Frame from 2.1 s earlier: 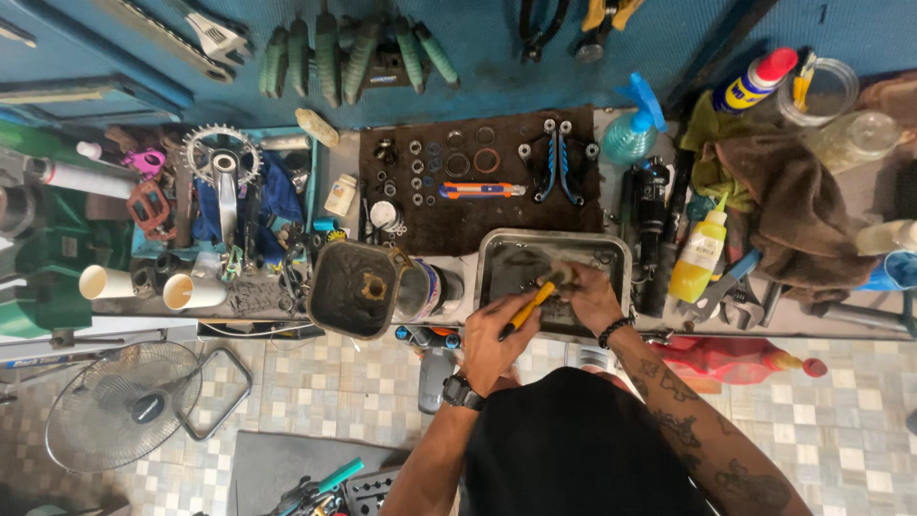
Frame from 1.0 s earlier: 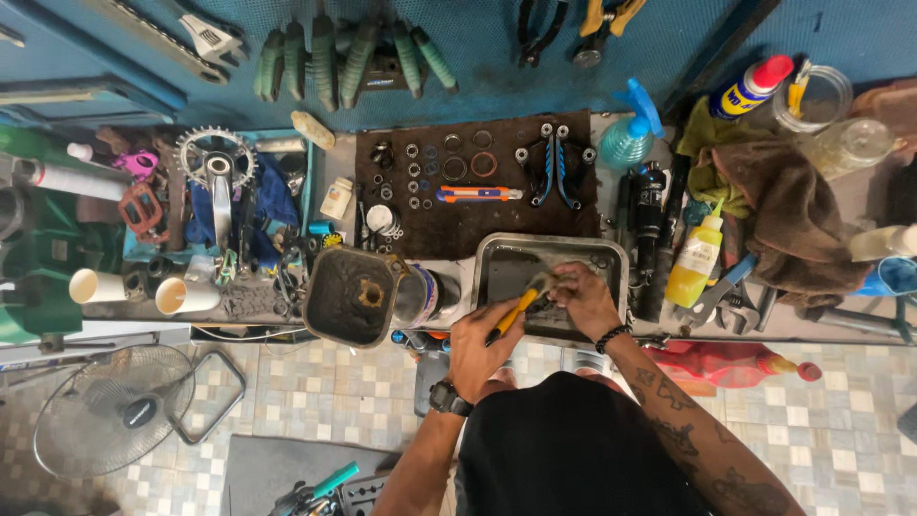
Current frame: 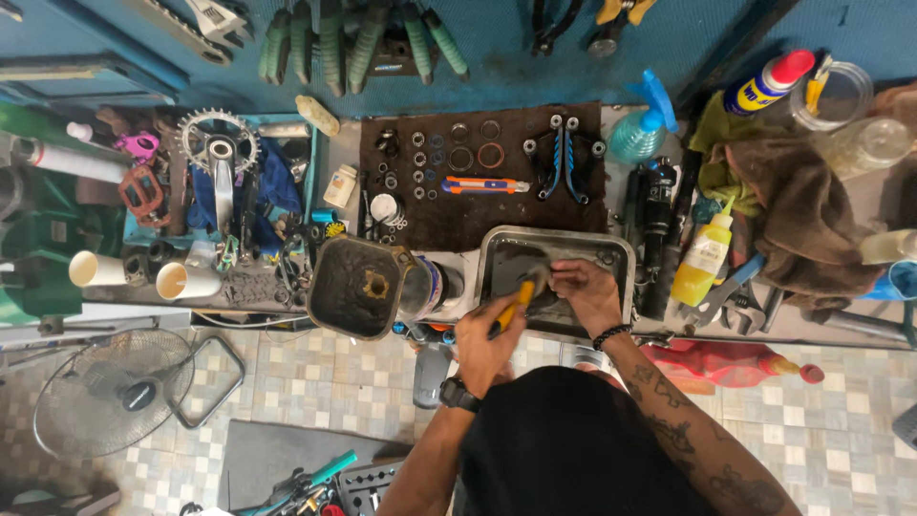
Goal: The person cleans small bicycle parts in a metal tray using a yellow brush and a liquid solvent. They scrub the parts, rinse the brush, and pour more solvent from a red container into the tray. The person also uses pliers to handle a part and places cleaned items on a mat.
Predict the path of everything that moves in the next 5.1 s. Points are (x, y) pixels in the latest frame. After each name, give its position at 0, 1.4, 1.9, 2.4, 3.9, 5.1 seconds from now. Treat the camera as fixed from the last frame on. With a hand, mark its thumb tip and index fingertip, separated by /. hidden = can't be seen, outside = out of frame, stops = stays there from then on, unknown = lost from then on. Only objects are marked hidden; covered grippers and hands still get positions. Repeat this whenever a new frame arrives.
yellow-handled brush: (517, 302) (526, 308) (520, 307) (531, 304) (524, 299) (484, 322)
small metal bicycle part: (553, 274) (560, 276) (561, 269) (560, 272) (557, 275) (519, 116)
left hand: (520, 307)/(516, 290) (525, 308)/(521, 290) (523, 312)/(517, 296) (529, 308)/(522, 289) (528, 301)/(523, 285) (486, 328)/(480, 315)
right hand: (554, 283)/(555, 269) (564, 275)/(563, 269) (570, 270)/(568, 263) (560, 278)/(567, 262) (567, 272)/(562, 260) (528, 118)/(521, 115)

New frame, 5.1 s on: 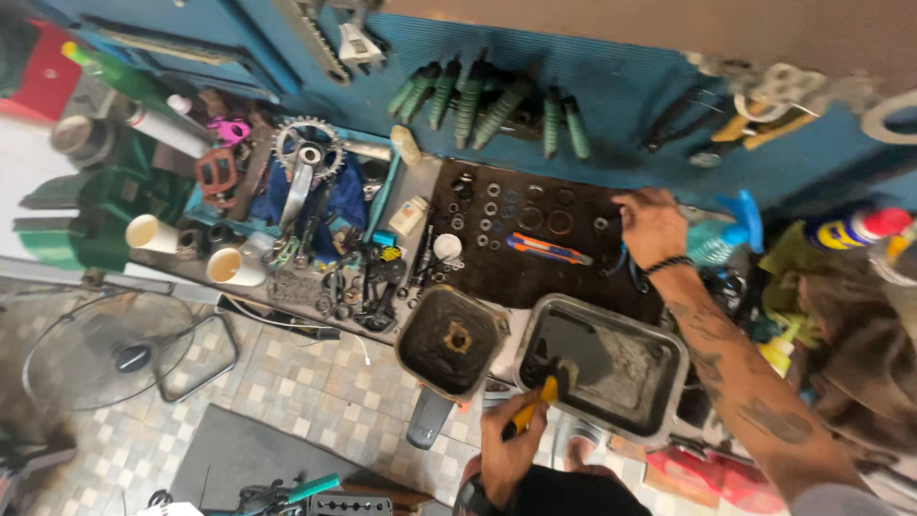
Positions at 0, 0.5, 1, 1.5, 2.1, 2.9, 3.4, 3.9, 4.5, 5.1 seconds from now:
yellow-handled brush: (540, 398) (572, 359) (562, 365) (586, 375) (558, 371) (584, 385) (550, 375) (556, 371) (563, 349) (566, 365)
small metal bicycle part: hidden hidden hidden hidden hidden hidden (673, 369) (673, 369) (673, 369) (637, 363)
left hand: (541, 406)/(537, 391) (574, 363)/(566, 355) (565, 367)/(556, 359) (587, 385)/(582, 369) (563, 375)/(556, 363) (584, 386)/(577, 377) (552, 371)/(545, 366) (561, 365)/(549, 364) (571, 352)/(562, 344) (571, 370)/(561, 362)
right hand: (626, 210)/(620, 206) (671, 369)/(667, 355) (668, 370)/(674, 362) (623, 371)/(622, 359) (607, 378)/(602, 361) (641, 392)/(637, 369) (675, 394)/(669, 379) (671, 393)/(665, 379) (698, 402)/(696, 388) (638, 377)/(636, 368)

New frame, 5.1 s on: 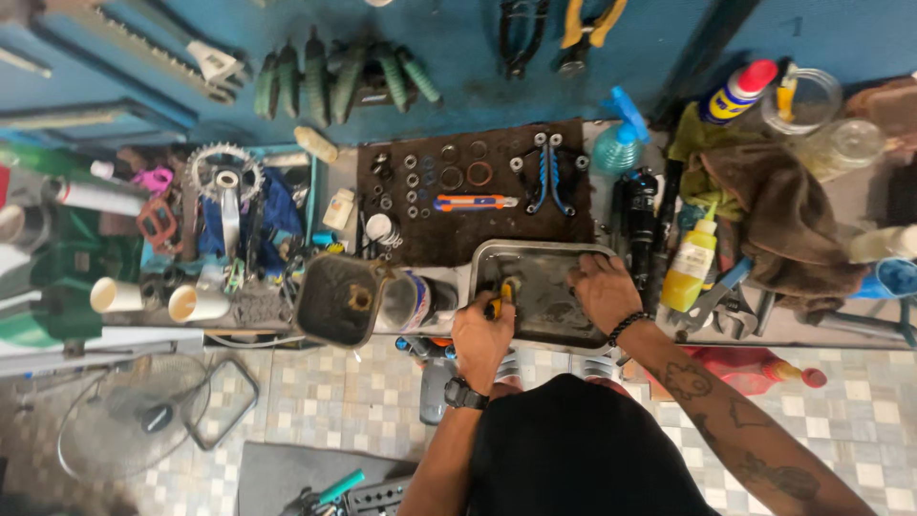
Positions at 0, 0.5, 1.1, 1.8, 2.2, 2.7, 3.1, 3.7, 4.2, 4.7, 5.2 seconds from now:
yellow-handled brush: (502, 297) (517, 310) (510, 311) (500, 317) (516, 313) (514, 315) (522, 315) (516, 316) stops
small metal bicycle part: (569, 276) (547, 280) (541, 290) (547, 280) (546, 287) (546, 293) (554, 292) stops
left hand: (506, 299)/(498, 296) (519, 315)/(512, 299) (514, 318)/(510, 298) (504, 320)/(499, 306) (518, 325)/(512, 301) (517, 324)/(514, 300) stops
right hand: (579, 289)/(577, 282) (551, 286)/(551, 273) (548, 292)/(552, 277) (558, 275)/(554, 266) (544, 293)/(547, 282) (547, 298)/(553, 288) (551, 295)/(552, 284) (554, 289)/(551, 276) (549, 298)/(555, 283) (555, 300)/(564, 286) (553, 292)/(564, 282)

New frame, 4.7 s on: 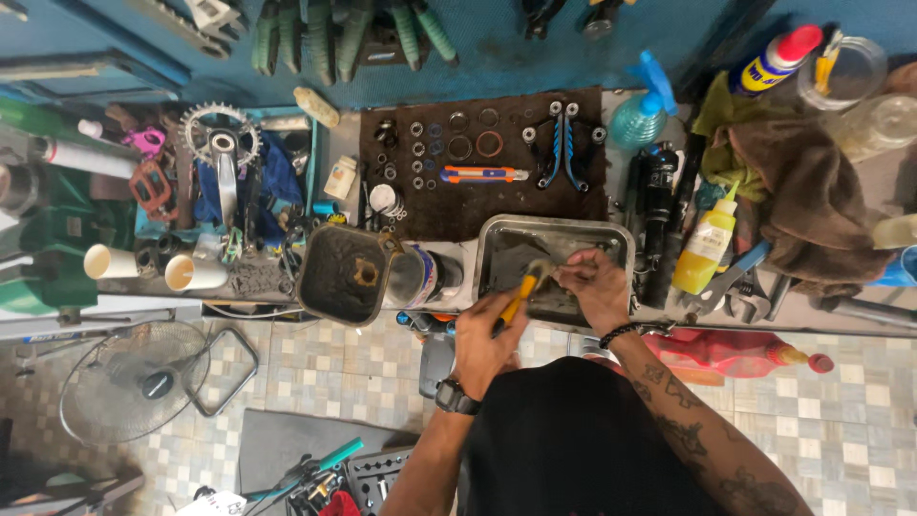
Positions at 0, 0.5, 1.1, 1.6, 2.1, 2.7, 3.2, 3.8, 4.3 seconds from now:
yellow-handled brush: (519, 298) (518, 298) (524, 291) (511, 294) (528, 297) (527, 292) (521, 292) (502, 331) (512, 271)
small metal bicycle part: (559, 271) (557, 266) (559, 265) (560, 264) (558, 268) (563, 268) (566, 255) (498, 120) hidden
left hand: (526, 307)/(522, 284) (525, 302)/(519, 285) (531, 296)/(526, 276) (517, 298)/(511, 286) (528, 312)/(524, 283) (524, 303)/(523, 282) (523, 294)/(519, 278) (505, 331)/(503, 318) (518, 278)/(511, 269)
right hand: (559, 276)/(569, 262) (556, 268)/(568, 258) (560, 269)/(572, 257) (571, 258)/(570, 249) (558, 276)/(560, 260) (561, 276)/(567, 260) (567, 259)/(566, 248) (501, 122)/(500, 120) (610, 226)/(605, 222)

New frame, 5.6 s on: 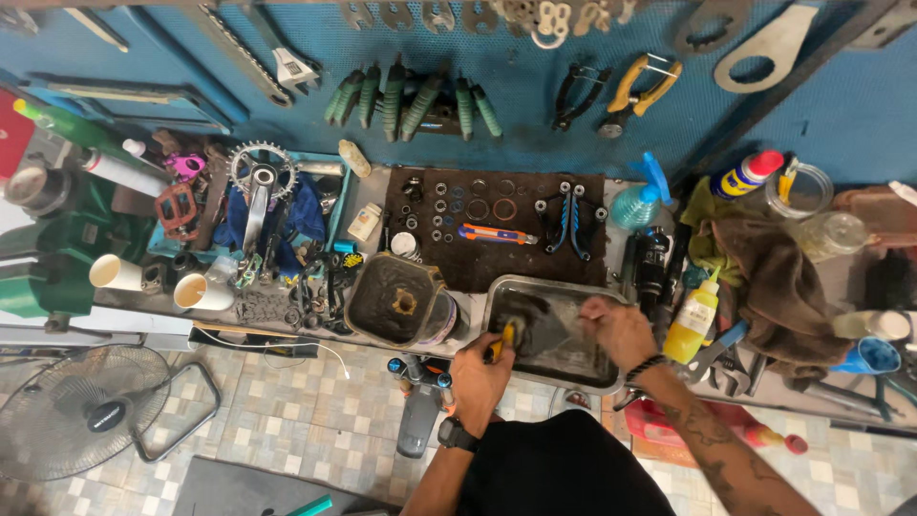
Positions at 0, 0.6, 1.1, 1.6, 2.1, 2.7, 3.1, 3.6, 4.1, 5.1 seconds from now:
yellow-handled brush: (504, 340) (534, 341) (539, 337) (537, 335) (525, 332) (539, 338) (533, 336) (530, 334) (546, 336) (540, 342)
small metal bicycle part: (582, 315) (559, 329) (563, 320) (561, 323) (568, 320) (565, 326) (559, 332) (561, 326) (573, 322) (568, 333)
left hand: (509, 344)/(500, 333) (538, 347)/(536, 331) (543, 339)/(540, 324) (545, 341)/(543, 324) (528, 339)/(524, 325) (542, 346)/(542, 325) (538, 342)/(537, 324) (538, 336)/(537, 321) (546, 343)/(544, 325) (545, 348)/(545, 328)
right hand: (581, 323)/(584, 309) (566, 331)/(562, 317) (568, 320)/(568, 310) (570, 319)/(574, 308) (570, 324)/(570, 309) (564, 335)/(570, 316) (562, 338)/(568, 322) (566, 328)/(568, 315) (574, 327)/(582, 314) (566, 334)/(580, 326)

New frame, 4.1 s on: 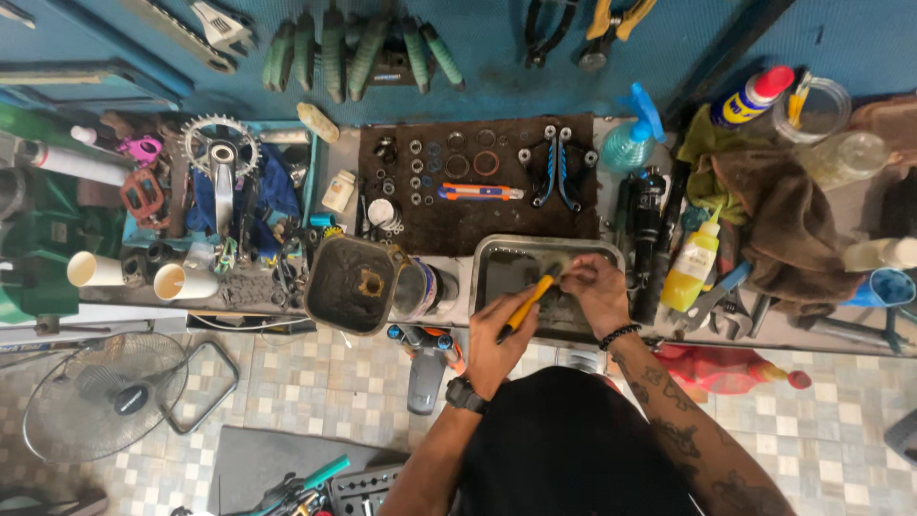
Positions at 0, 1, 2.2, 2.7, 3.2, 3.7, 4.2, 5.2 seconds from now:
yellow-handled brush: (530, 302) (525, 309) (509, 306) (520, 306) (528, 313) (519, 300) (515, 310) (511, 318)
small metal bicycle part: (565, 278) (560, 290) (564, 278) (562, 277) (564, 266) (569, 272) (567, 260) (549, 130)
left hand: (530, 309)/(528, 291) (530, 315)/(529, 294) (515, 313)/(511, 294) (527, 309)/(522, 288) (532, 308)/(529, 295) (524, 300)/(521, 286) (519, 310)/(516, 296) (487, 343)/(479, 328)
right hand: (566, 283)/(573, 269) (558, 291)/(572, 281) (571, 282)/(576, 267) (567, 282)/(570, 267) (573, 274)/(578, 261) (578, 269)/(575, 263) (566, 258)/(567, 253) (544, 124)/(544, 119)

